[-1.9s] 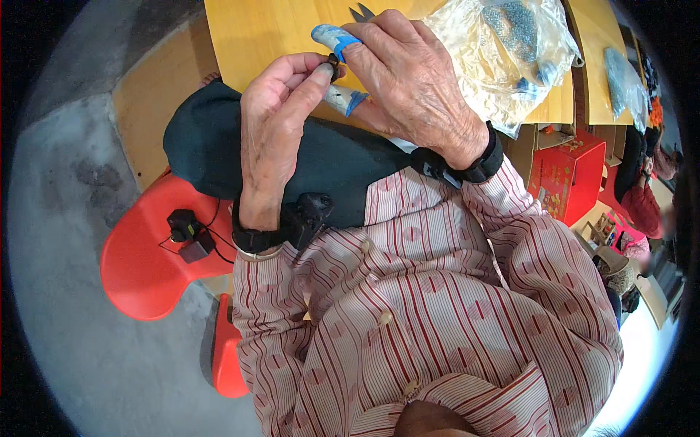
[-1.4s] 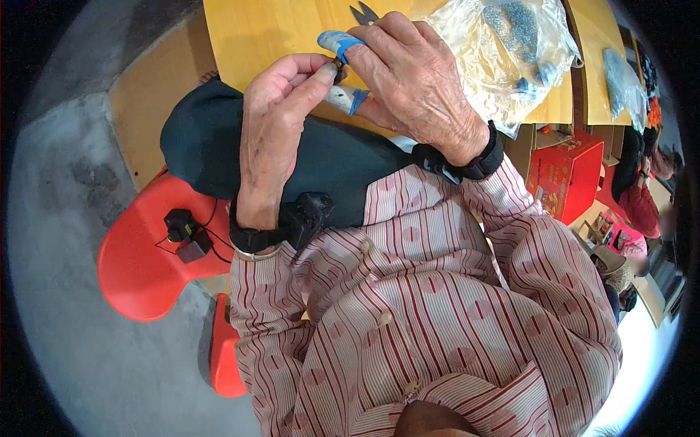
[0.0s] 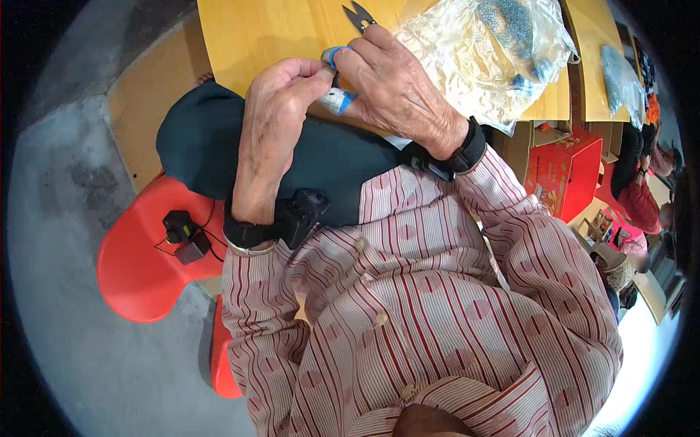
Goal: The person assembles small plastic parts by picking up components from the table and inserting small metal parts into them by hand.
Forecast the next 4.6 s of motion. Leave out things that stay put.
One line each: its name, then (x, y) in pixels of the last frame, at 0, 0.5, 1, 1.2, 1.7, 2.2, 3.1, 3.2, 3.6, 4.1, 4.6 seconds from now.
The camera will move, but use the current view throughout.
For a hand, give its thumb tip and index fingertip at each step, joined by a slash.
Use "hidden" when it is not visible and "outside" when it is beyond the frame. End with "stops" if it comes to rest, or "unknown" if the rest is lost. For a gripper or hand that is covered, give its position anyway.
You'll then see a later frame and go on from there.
left hand: (324, 71)/(329, 74) (308, 49)/(328, 67) (330, 71)/(338, 77) (335, 82)/(340, 84) (335, 82)/(338, 79) (326, 78)/(326, 73) (330, 81)/(332, 74) (331, 80)/(333, 76) (328, 82)/(332, 78) (321, 74)/(331, 68) (324, 69)/(336, 71)
right hand: (338, 100)/(347, 71) (341, 98)/(357, 65) (342, 101)/(347, 61) (343, 104)/(343, 66) (349, 95)/(338, 56) (356, 98)/(342, 62) (352, 74)/(341, 48) (355, 72)/(343, 47) (351, 76)/(341, 53) (361, 81)/(350, 31) (369, 97)/(347, 54)

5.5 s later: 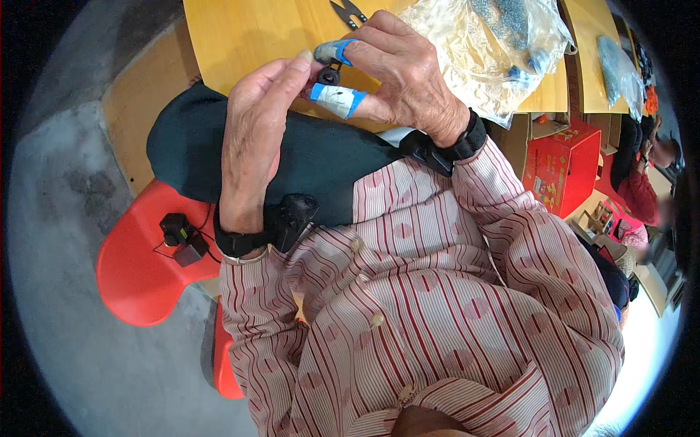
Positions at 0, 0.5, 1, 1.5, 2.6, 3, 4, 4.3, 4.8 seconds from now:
small black plastic ring assembly: (329, 75) (334, 88) (332, 103) (326, 104) hidden hidden hidden hidden hidden
left hand: (303, 57)/(323, 71) (362, 141)/(330, 41) (361, 151)/(334, 62) (357, 145)/(329, 73) (314, 92)/(317, 71) (315, 85)/(316, 69) (417, 20)/(416, 33) (370, 25)/(377, 33) (356, 6)/(364, 19)
right hand: (330, 96)/(344, 59) (336, 117)/(341, 67) (336, 136)/(353, 90) (332, 133)/(347, 97) (562, 119)/(564, 115) (531, 157)/(538, 156) outside outside outside

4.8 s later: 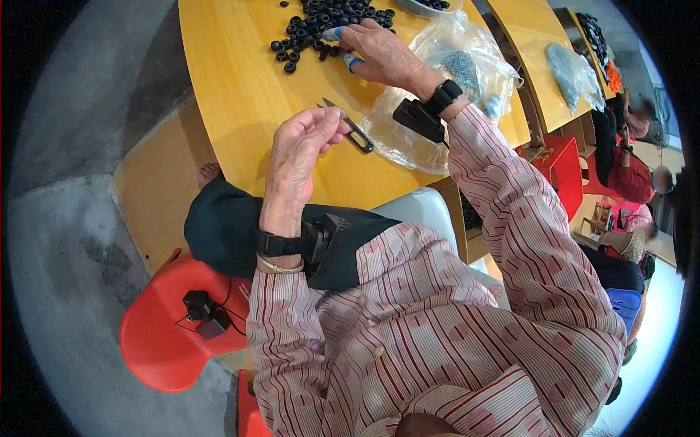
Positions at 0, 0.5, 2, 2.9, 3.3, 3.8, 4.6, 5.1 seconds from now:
black plastic ring: hidden hidden (314, 111) (330, 118) (331, 116) (339, 120) (343, 120) (317, 108)
small metal part: hidden hidden hidden hidden hidden hidden (342, 117) (316, 105)
left hand: (336, 110)/(343, 116) (324, 108)/(330, 112) (305, 109)/(317, 99) (323, 120)/(329, 108) (324, 118)/(330, 105) (333, 122)/(338, 107) (338, 128)/(341, 110) (316, 114)/(314, 102)
right hand: (353, 62)/(347, 44) (344, 68)/(332, 44) (392, 144)/(378, 126) (436, 117)/(439, 103) (443, 111)/(443, 93) (382, 117)/(366, 78) (384, 93)/(376, 65) (372, 60)/(355, 44)

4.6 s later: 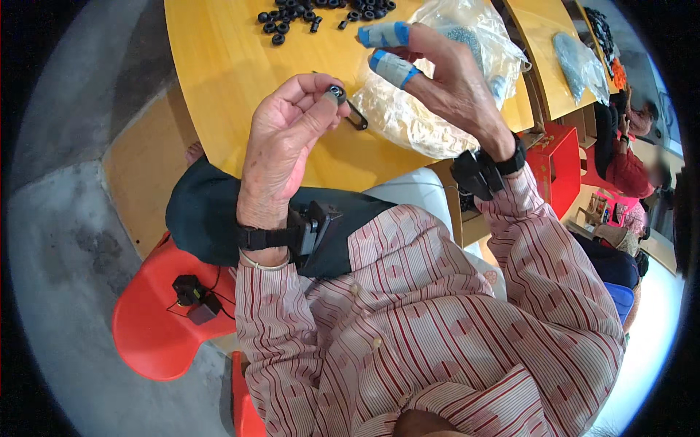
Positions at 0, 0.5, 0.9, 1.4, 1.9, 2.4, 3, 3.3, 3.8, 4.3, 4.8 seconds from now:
black plastic ring: (336, 94) (306, 81) (305, 78) (285, 73) (285, 74) (284, 74) (304, 78) (314, 80) (322, 83) (324, 85) (327, 89)
small metal part: (335, 91) (305, 77) (305, 76) (285, 71) hidden hidden (304, 75) (316, 76) (324, 79) hidden hidden
small black plastic insert: hidden hidden (315, 27) (306, 43) (305, 61) (303, 84) (323, 70) (330, 70) (333, 74) (333, 81) (334, 84)
left hand: (330, 102)/(334, 83) (305, 87)/(304, 74) (304, 83)/(303, 73) (288, 78)/(285, 70) (288, 78)/(280, 67) (288, 77)/(283, 68) (308, 85)/(302, 68) (321, 90)/(312, 70) (330, 92)/(321, 75) (331, 93)/(323, 77) (332, 93)/(326, 83)
right hand: (382, 65)/(374, 35) (369, 33)/(351, 15) (335, 31)/(317, 20) (324, 42)/(307, 23) (344, 73)/(298, 58) (321, 91)/(305, 44) (343, 72)/(331, 33) (349, 69)/(335, 27) (355, 65)/(334, 22) (349, 82)/(328, 38) (347, 87)/(326, 48)

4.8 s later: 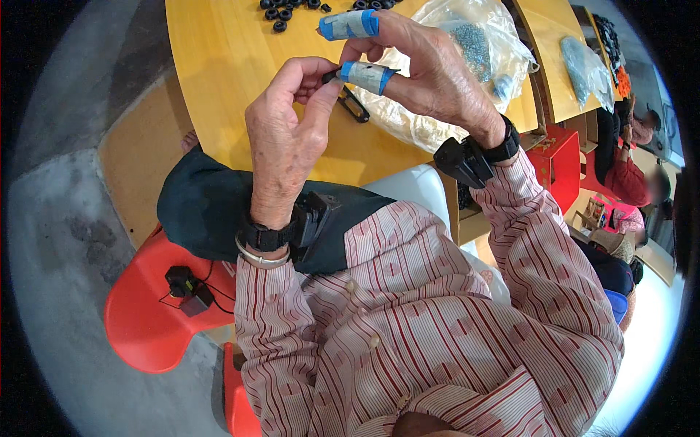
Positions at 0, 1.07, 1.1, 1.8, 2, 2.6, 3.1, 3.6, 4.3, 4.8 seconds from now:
black plastic ring: (330, 78) (337, 81) stops
left hand: (335, 82)/(329, 71) (331, 79)/(333, 75) (332, 79)/(334, 76) (335, 88)/(336, 77) (332, 88)/(336, 79) (336, 87)/(333, 78) (332, 85)/(332, 78) (327, 82)/(329, 78) (329, 86)/(333, 86) (313, 80)/(328, 78)
right hand: (352, 76)/(332, 35) (365, 88)/(354, 51) (364, 86)/(354, 48) (352, 76)/(336, 47) (354, 73)/(336, 44) (353, 75)/(338, 46) (352, 77)/(339, 47) (359, 104)/(355, 74) (349, 110)/(348, 82) (346, 106)/(348, 76)

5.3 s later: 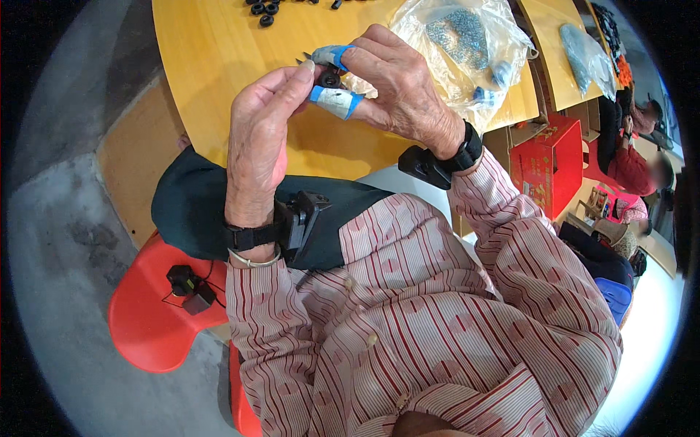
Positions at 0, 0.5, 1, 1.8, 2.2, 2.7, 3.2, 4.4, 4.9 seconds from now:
black plastic ring: (329, 80) (338, 82) (340, 84) (344, 103) (346, 102) hidden hidden hidden hidden
small black plastic insert: (332, 70) (339, 71) (340, 72) (345, 91) (347, 93) hidden hidden hidden hidden
left hand: (306, 67)/(324, 72) (323, 79)/(328, 79) (325, 83)/(323, 79) (380, 151)/(356, 61) (377, 149)/(356, 65) (338, 92)/(331, 60) (312, 83)/(313, 74) (315, 67)/(315, 67) (273, 81)/(288, 66)
right hand: (335, 100)/(336, 66) (342, 104)/(348, 69) (344, 102)/(350, 71) (349, 131)/(353, 90) (351, 129)/(368, 95) (455, 83)/(458, 60) (518, 167)/(520, 170) (371, 1)/outside (314, 68)/(288, 16)

